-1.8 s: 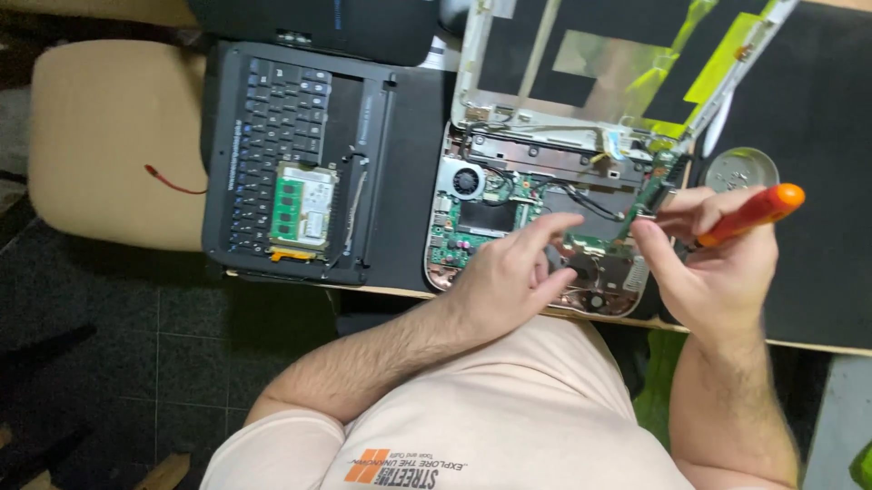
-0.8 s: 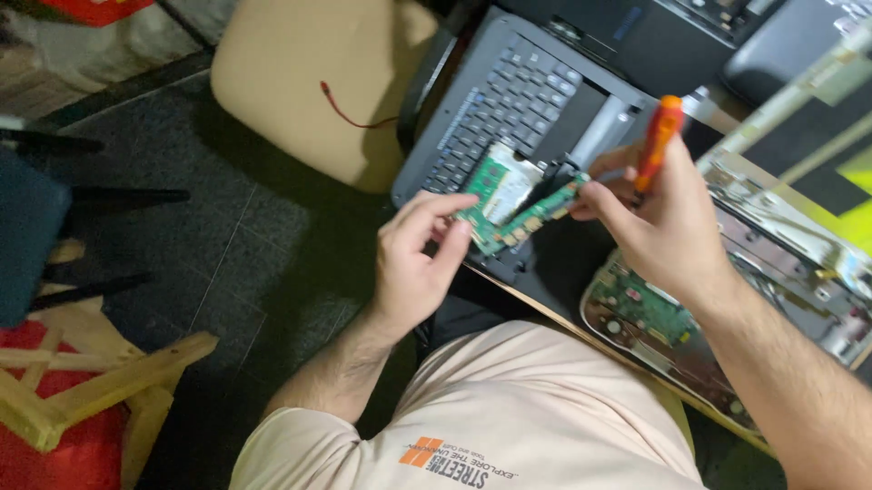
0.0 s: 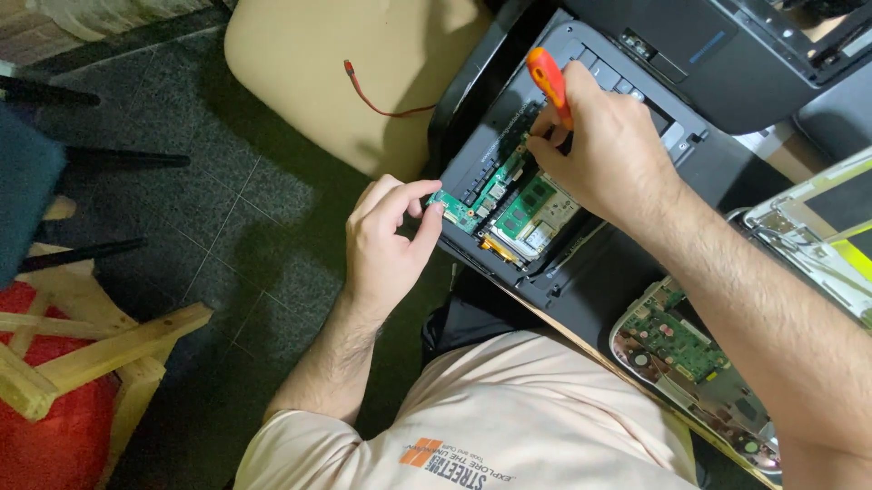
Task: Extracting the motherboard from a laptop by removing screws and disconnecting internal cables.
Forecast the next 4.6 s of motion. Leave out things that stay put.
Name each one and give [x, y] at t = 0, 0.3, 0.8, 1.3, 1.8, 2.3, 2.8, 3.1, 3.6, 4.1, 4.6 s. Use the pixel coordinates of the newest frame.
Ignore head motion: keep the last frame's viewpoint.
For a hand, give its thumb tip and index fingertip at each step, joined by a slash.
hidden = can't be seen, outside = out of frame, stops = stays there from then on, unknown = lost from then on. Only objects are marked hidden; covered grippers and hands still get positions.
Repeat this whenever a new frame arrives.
orange-red screwdriver: [552, 87] [655, 159] outside outside [778, 475] [780, 464] [780, 467] [785, 474] outside outside outside
left hand: [434, 201]/[440, 186] [472, 226]/[481, 224] [683, 371]/[693, 380] [729, 434]/[743, 427] [770, 446]/[778, 437] [774, 451]/[772, 448] [768, 459]/[758, 439] [746, 435]/[740, 416] [685, 415]/[686, 403] [744, 449]/[735, 427] [675, 360]/[673, 355]
right hand: [546, 139]/[557, 111] [619, 185]/[670, 188] [870, 462]/outside [777, 457]/[795, 484] [767, 446]/[776, 454] [769, 438]/[777, 442] [745, 442]/[784, 460] [756, 445]/[785, 467] [760, 460]/outside [743, 452]/[762, 482] [730, 461]/outside

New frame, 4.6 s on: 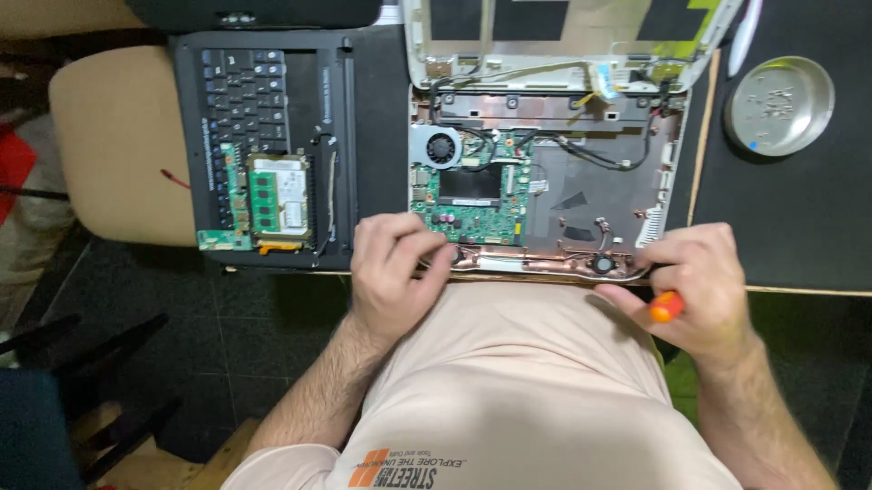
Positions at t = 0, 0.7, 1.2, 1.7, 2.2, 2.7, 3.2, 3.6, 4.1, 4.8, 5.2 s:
orange-red screwdriver: [665, 305] [680, 312] [725, 283] [565, 165] [551, 162] [550, 164] [544, 172] [523, 163] [504, 166] [547, 140] [606, 162]
left hand: [452, 241]/[440, 240] [406, 235]/[411, 222] [420, 222]/[418, 207] [457, 182]/[456, 173] [467, 202]/[474, 180] [463, 200]/[473, 181] [465, 198]/[475, 181] [466, 200]/[471, 185] [461, 203]/[467, 191] [462, 201]/[465, 193] [477, 199]/[474, 177]
right hand: [595, 292]/[655, 289] [616, 283]/[670, 301] [684, 273]/[670, 265] [531, 168]/[529, 168] [504, 163]/[523, 155] [506, 159]/[528, 153] [500, 167]/[523, 165] [482, 163]/[507, 152] [477, 170]/[493, 158] [499, 145]/[525, 136] [557, 167]/[584, 154]

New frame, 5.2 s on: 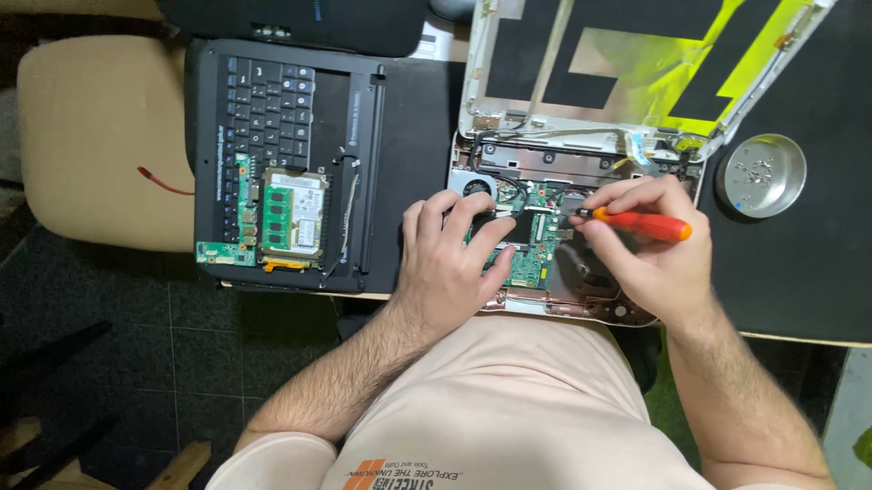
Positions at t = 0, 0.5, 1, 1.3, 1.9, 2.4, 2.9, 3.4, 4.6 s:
orange-red screwdriver: [638, 223] [616, 228] [609, 233] [598, 243] [574, 271] [600, 245] [577, 228] [560, 236] hidden
left hand: [507, 243]/[508, 223] [532, 224]/[536, 210] [536, 228]/[538, 213] [535, 230]/[539, 213] [537, 232]/[541, 213] [496, 217]/[491, 217] [491, 206]/[490, 204] stops
right hand: [588, 221]/[618, 213] [571, 218]/[592, 216] [571, 217]/[585, 220] [565, 224]/[575, 228] [559, 246]/[560, 248] [554, 234]/[572, 230] [542, 224]/[557, 227] [537, 216]/[537, 212] [533, 209]/[533, 207]

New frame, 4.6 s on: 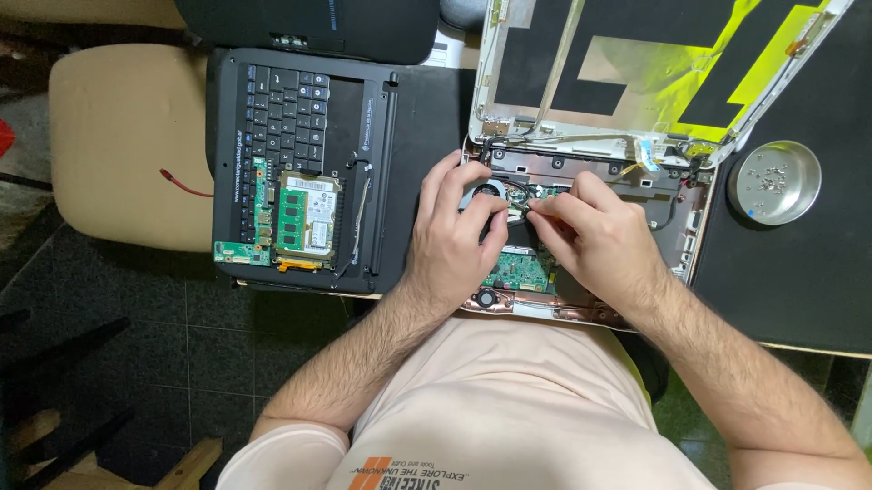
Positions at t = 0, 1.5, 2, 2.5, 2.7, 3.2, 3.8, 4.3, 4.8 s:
orange-red screwdriver: hidden [571, 225] [569, 228] hidden hidden hidden hidden hidden [655, 280]
left hand: [500, 204]/[499, 204] [503, 205]/[507, 195] [505, 209]/[508, 195] [505, 210]/[510, 197] [506, 210]/[511, 196] [505, 212]/[507, 195] [504, 211]/[498, 193] [482, 208]/[478, 174] [456, 201]/[470, 192]
right hand: [542, 212]/[543, 211] [542, 209]/[544, 202] [544, 208]/[544, 204] [545, 207]/[545, 205] [545, 207]/[544, 203] [545, 206]/[543, 199] [542, 206]/[543, 201] [547, 211]/[543, 207] [639, 271]/[629, 257]

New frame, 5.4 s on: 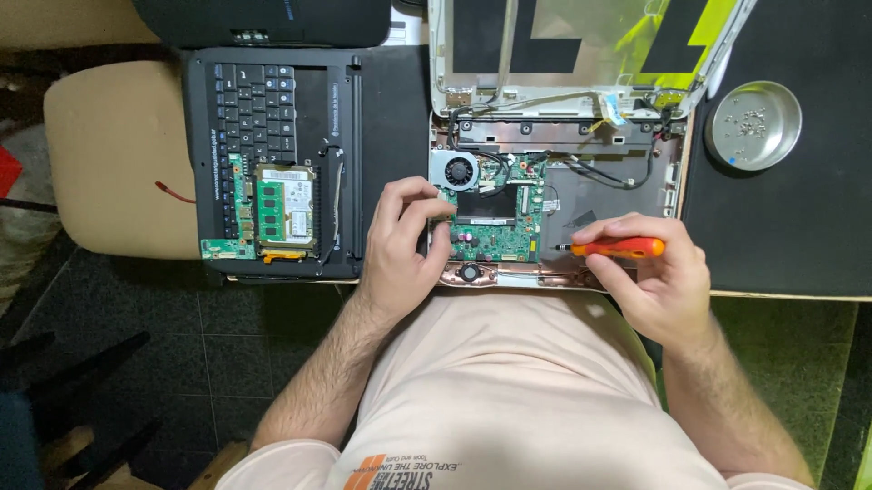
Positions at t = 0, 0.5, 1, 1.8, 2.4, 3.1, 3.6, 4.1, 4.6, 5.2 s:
orange-red screwdriver: [616, 248] [574, 221] [478, 177] [458, 192] hidden hidden hidden hidden hidden hidden
left hand: [438, 221]/[448, 209] [438, 200]/[435, 161] [445, 202]/[423, 139] [450, 197]/[423, 139] [448, 204]/[424, 138] [452, 196]/[413, 140] [451, 205]/[423, 140] stops
right hand: [591, 254]/[614, 232] [542, 232]/[587, 189] [462, 179]/[471, 145] [460, 191]/[485, 193] [502, 195]/[483, 202] [482, 194]/[423, 190] [437, 207]/[468, 186] [478, 202]/[439, 192] [472, 195]/[409, 158] [487, 193]/[463, 194]

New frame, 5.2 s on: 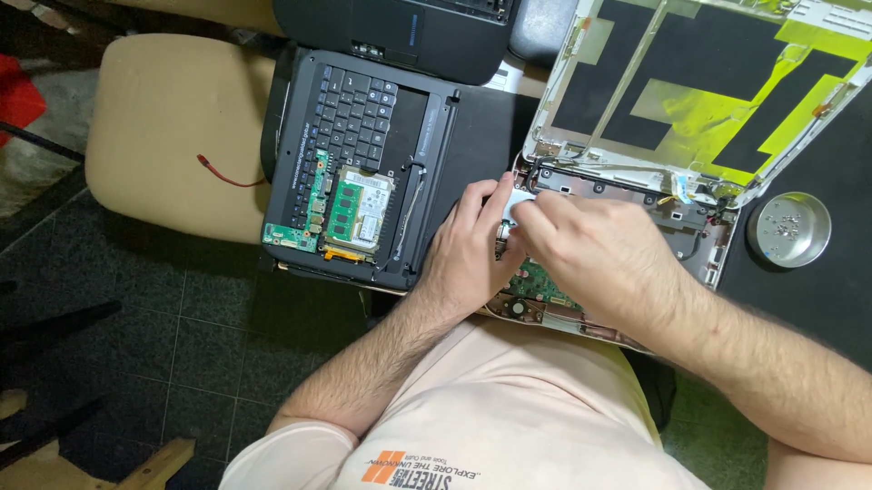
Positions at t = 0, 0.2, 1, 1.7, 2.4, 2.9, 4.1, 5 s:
left hand: [510, 236]/[508, 176] [518, 234]/[508, 176] [519, 238]/[507, 175] [510, 234]/[508, 176] [509, 236]/[519, 195] stops
right hand: [562, 235]/[544, 232] [583, 253]/[520, 224] [570, 248]/[531, 244] [542, 227]/[536, 215] [549, 175]/[552, 181] [547, 172]/[554, 181] [497, 195]/[530, 163] [512, 186]/[547, 173]

